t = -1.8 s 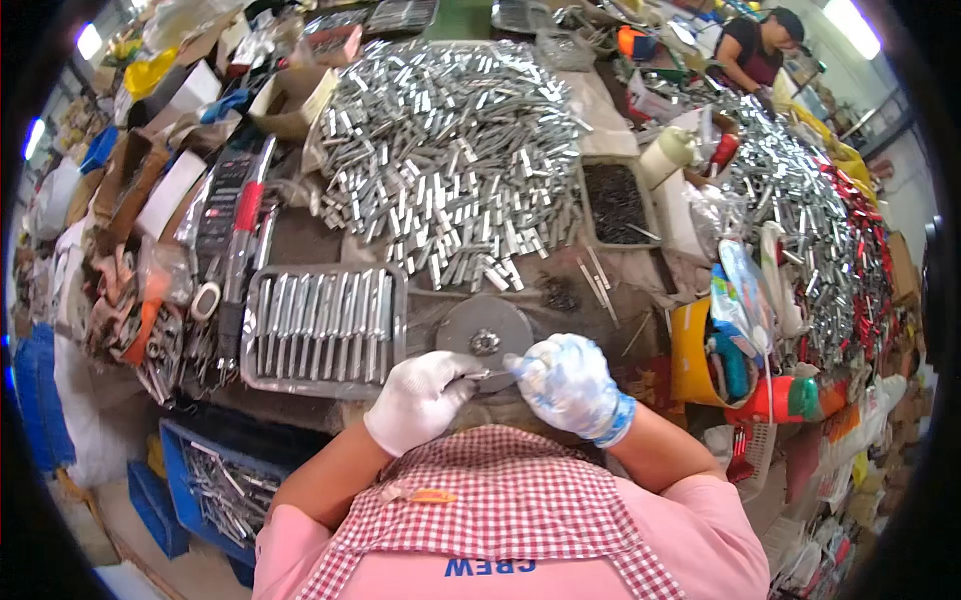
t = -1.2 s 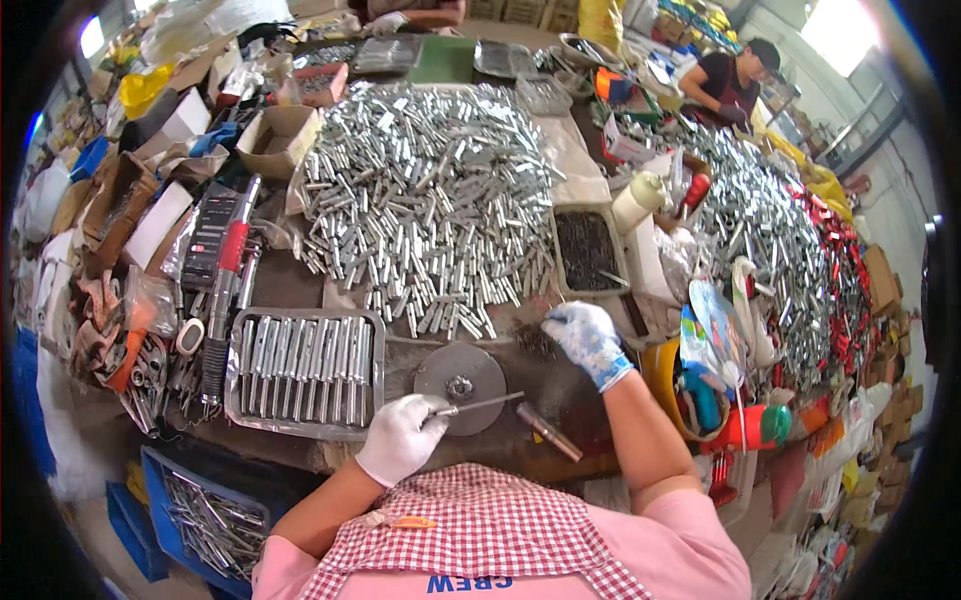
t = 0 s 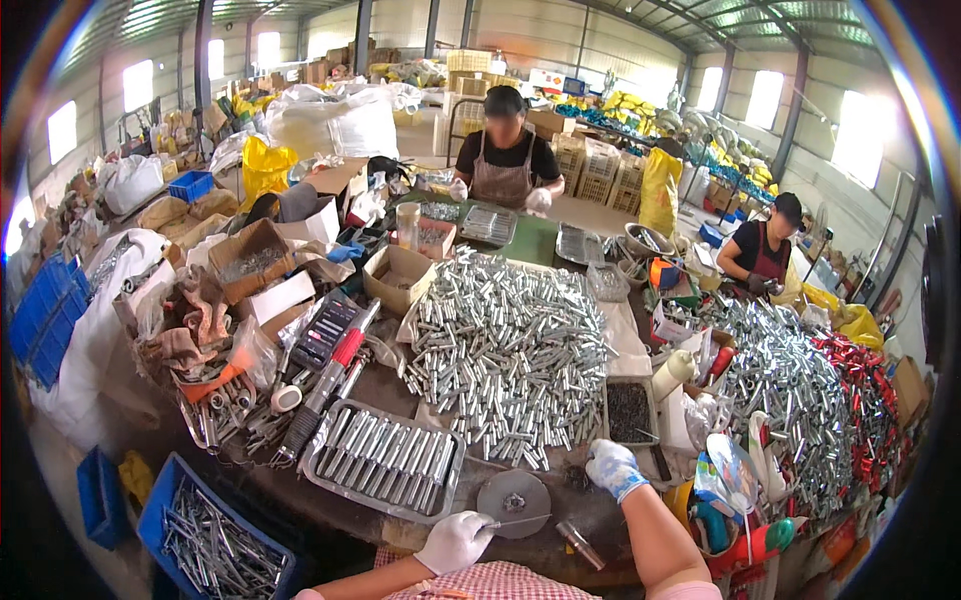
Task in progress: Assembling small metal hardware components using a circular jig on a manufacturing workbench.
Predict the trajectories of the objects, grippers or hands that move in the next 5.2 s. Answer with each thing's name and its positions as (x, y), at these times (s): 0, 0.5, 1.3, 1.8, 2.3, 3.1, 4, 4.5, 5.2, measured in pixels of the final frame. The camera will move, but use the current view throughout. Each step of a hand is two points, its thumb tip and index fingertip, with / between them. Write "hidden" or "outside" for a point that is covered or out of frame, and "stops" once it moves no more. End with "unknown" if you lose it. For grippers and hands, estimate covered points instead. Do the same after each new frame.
thick steel striking bar: (580, 544) (580, 544) (580, 544) (580, 544) (580, 544) (580, 544) (527, 534) (530, 539) (626, 503)
right hand: (595, 462)/(593, 455) (577, 488)/(573, 470) (507, 529)/(507, 521) (505, 524)/(509, 525) (505, 527)/(511, 523) (511, 529)/(514, 522) (529, 556)/(539, 514) (538, 560)/(540, 521) (525, 533)/(524, 527)

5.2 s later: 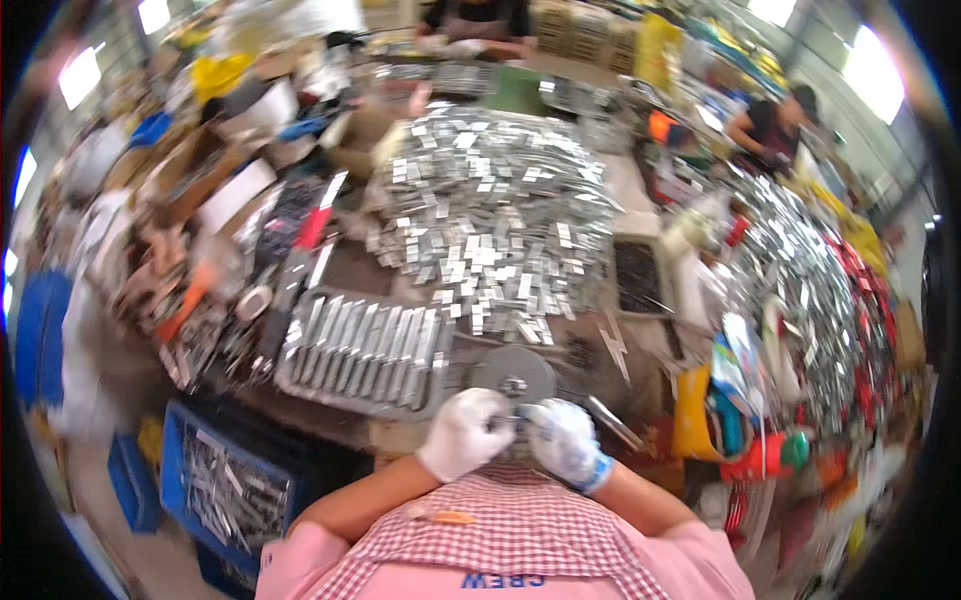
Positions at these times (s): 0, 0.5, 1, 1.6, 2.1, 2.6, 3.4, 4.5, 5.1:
metal sleeve with thin rod: (514, 417) (494, 394) (515, 396) (503, 382) stops
bunch of chrome shafts: hidden hidden hidden hidden hidden hidden hidden (592, 394) (618, 397)
left hand: (508, 426)/(509, 411) (490, 401)/(465, 346) (501, 387)/(491, 345) (468, 420)/(437, 375) (245, 481)/(210, 473) (236, 477)/(214, 481) (215, 509)/(206, 505) (598, 425)/(590, 387) (628, 418)/(613, 373)
right hand: (529, 423)/(527, 417) (513, 438)/(505, 399) (524, 434)/(520, 401) (551, 387)/(542, 353) (506, 420)/(509, 416) (487, 441)/(477, 429) (493, 459)/(484, 443) (586, 452)/(580, 419) (672, 439)/(672, 422)

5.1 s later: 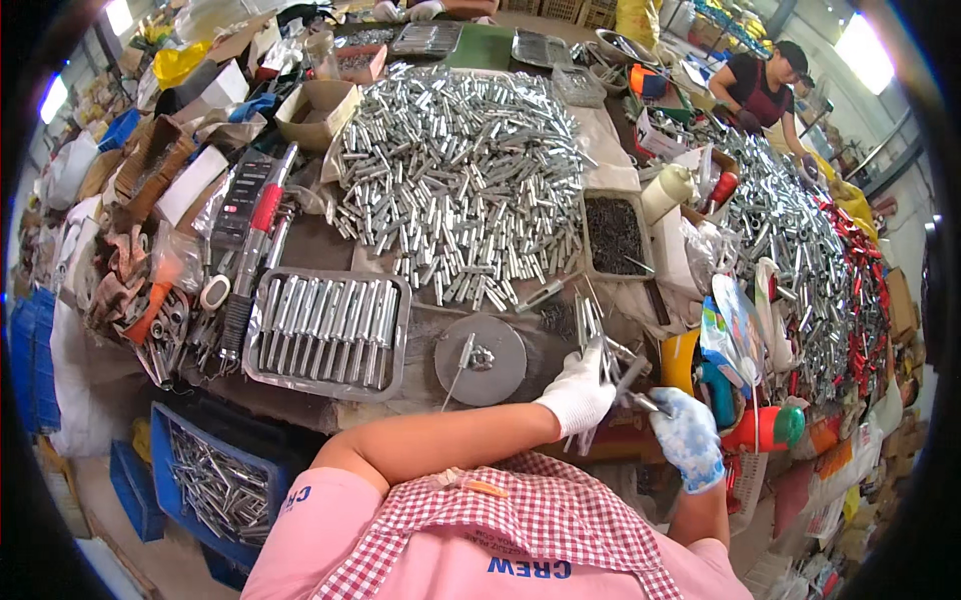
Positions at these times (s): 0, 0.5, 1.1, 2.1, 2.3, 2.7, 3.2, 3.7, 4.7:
metal sleeve with thin rod: (464, 357) (464, 357) (464, 357) (464, 357) (464, 357) (464, 357) (464, 357) (464, 357) (452, 320)
chrome shaft with tubular handle: (646, 402) (674, 365) (637, 391) (513, 413) (500, 422) (484, 399) (463, 369) (536, 379) (518, 395)
chrome shaft with tubular handle: hidden hidden (598, 419) (524, 433) (522, 445) (529, 426) (538, 349) stops
left hand: (607, 390)/(591, 341) (603, 383)/(588, 335) (607, 455)/(614, 394) (512, 433)/(503, 413) (509, 453)/(497, 432) (460, 379)/(467, 414) (455, 386)/(464, 373) (463, 345)/(449, 326) (456, 335)/(451, 268)
right hand: (656, 412)/(656, 394) (680, 368)/(694, 356) (670, 350)/(661, 355) (531, 453)/(495, 427) (543, 450)/(527, 467) (537, 449)/(548, 437) (541, 422)/(563, 364) (534, 399)/(521, 380) (521, 409)/(493, 384)

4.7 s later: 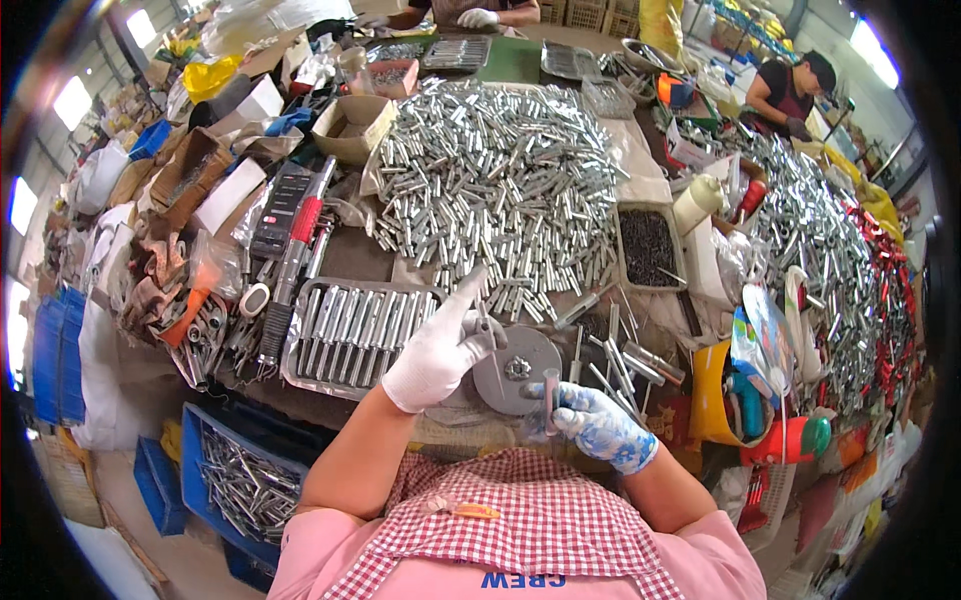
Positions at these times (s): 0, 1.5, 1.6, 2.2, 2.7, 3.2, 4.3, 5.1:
metal sleeve with thin rod: (488, 328) (503, 338) (500, 337) (493, 334) (493, 341) (501, 352) hidden hidden
chrome shaft with tubular handle: (551, 402) (523, 388) (520, 391) (516, 400) (515, 406) (513, 400) (297, 292) hidden
left hand: (492, 343)/(487, 278) (513, 349)/(509, 285) (512, 351)/(510, 287) (499, 353)/(506, 285) (496, 359)/(505, 287) (502, 368)/(513, 306) (297, 296)/(288, 299) (323, 363)/(286, 342)
right hand: (554, 416)/(527, 391) (518, 419)/(503, 379) (524, 422)/(503, 384) (517, 427)/(498, 388) (514, 433)/(497, 393) (521, 429)/(497, 390) (522, 397)/(509, 370) (443, 343)/(446, 309)

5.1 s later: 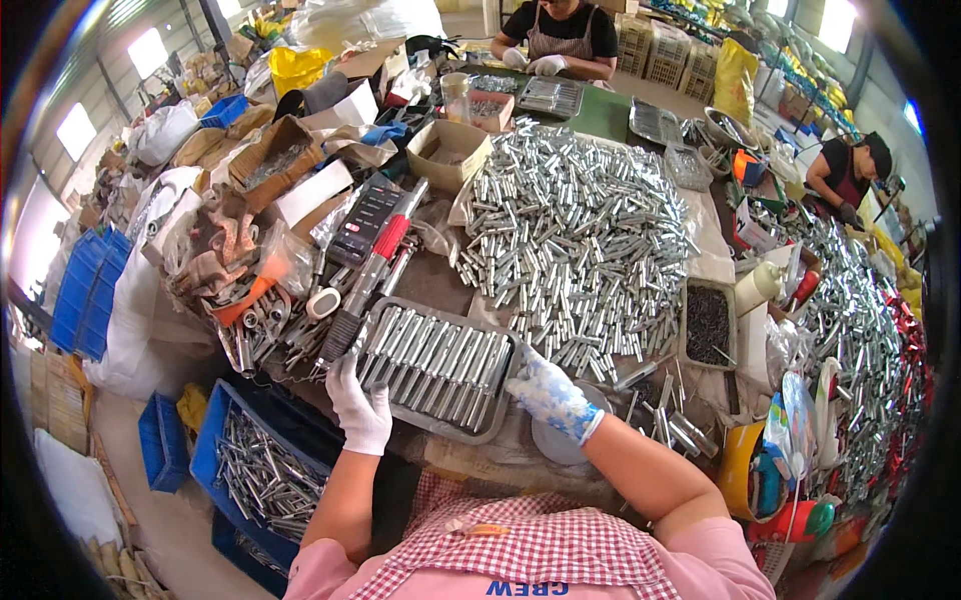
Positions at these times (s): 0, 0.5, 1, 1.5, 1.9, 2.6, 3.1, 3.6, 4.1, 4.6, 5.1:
metal tray of chrome shafts: (434, 367) (444, 346) (448, 330) stops
short metal sleeve: hidden hidden hidden hidden (576, 402) (555, 438) (540, 430) (540, 442) (548, 457) (552, 433) (562, 453)
thin metal rod: hidden hidden hidden hidden hidden hidden (668, 377) (648, 393) (626, 411) (601, 428) (584, 454)
left hand: (385, 383)/(350, 355) (399, 356)/(367, 324) (416, 345)/(404, 315) (580, 346)/(586, 335) (564, 407)/(576, 395) (548, 448)/(553, 438) (532, 438)/(538, 428) (536, 446)/(542, 435) (543, 462)/(549, 453) (544, 440)/(552, 427) (548, 459)/(563, 444)
right hand: (505, 386)/(512, 353) (511, 353)/(513, 339) (535, 367)/(523, 348) (611, 436)/(619, 415) (638, 461)/(639, 455) (682, 387)/(685, 390) (691, 389)/(690, 383) (595, 466)/(594, 458) (582, 438)/(581, 426) (610, 435)/(604, 424) (599, 458)/(595, 448)

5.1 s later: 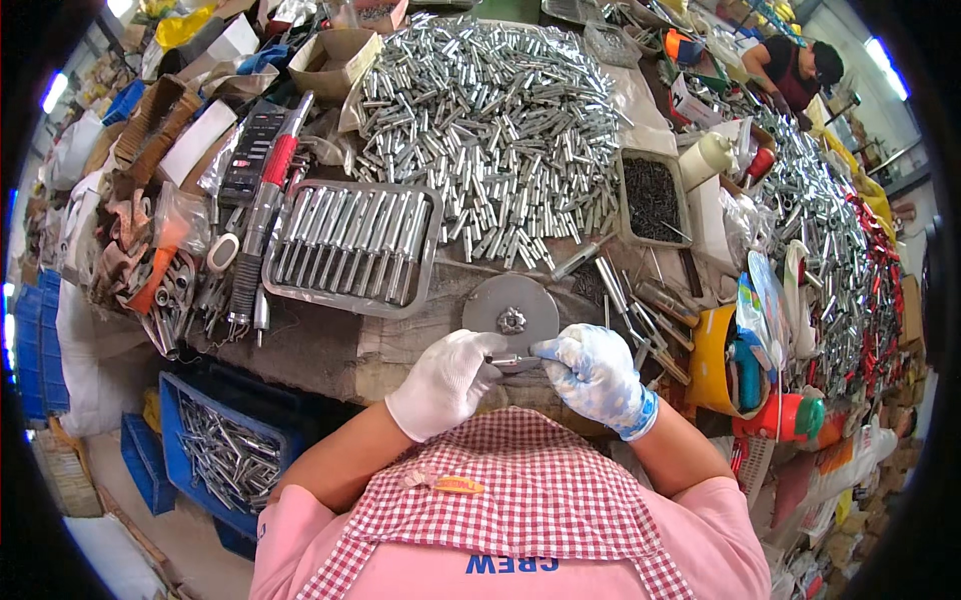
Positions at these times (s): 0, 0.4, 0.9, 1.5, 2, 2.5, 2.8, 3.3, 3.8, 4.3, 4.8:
short metal sleeve: (503, 360) (512, 365) (486, 349) (499, 351) (504, 353) (495, 341) (474, 330) (500, 353) stops
thin metal rod: (529, 358) (535, 364) (532, 340) (535, 344) (539, 349) (521, 340) (499, 322) (519, 349) hidden hidden hidden
left hand: (489, 369)/(501, 349) (497, 380)/(504, 361) (481, 355)/(479, 345) (491, 357)/(492, 350) (495, 361)/(500, 348) (483, 353)/(485, 340) (465, 340)/(466, 327) (493, 361)/(494, 350) stops
right hand: (547, 360)/(541, 350) (552, 371)/(542, 355) (583, 296)/(584, 283) (582, 290)/(585, 284) (563, 318)/(560, 305) (534, 351)/(533, 334) (520, 353)/(527, 351) (547, 353)/(535, 340) (531, 360)/(525, 352) (530, 360)/(525, 356) (520, 358)/(513, 352)

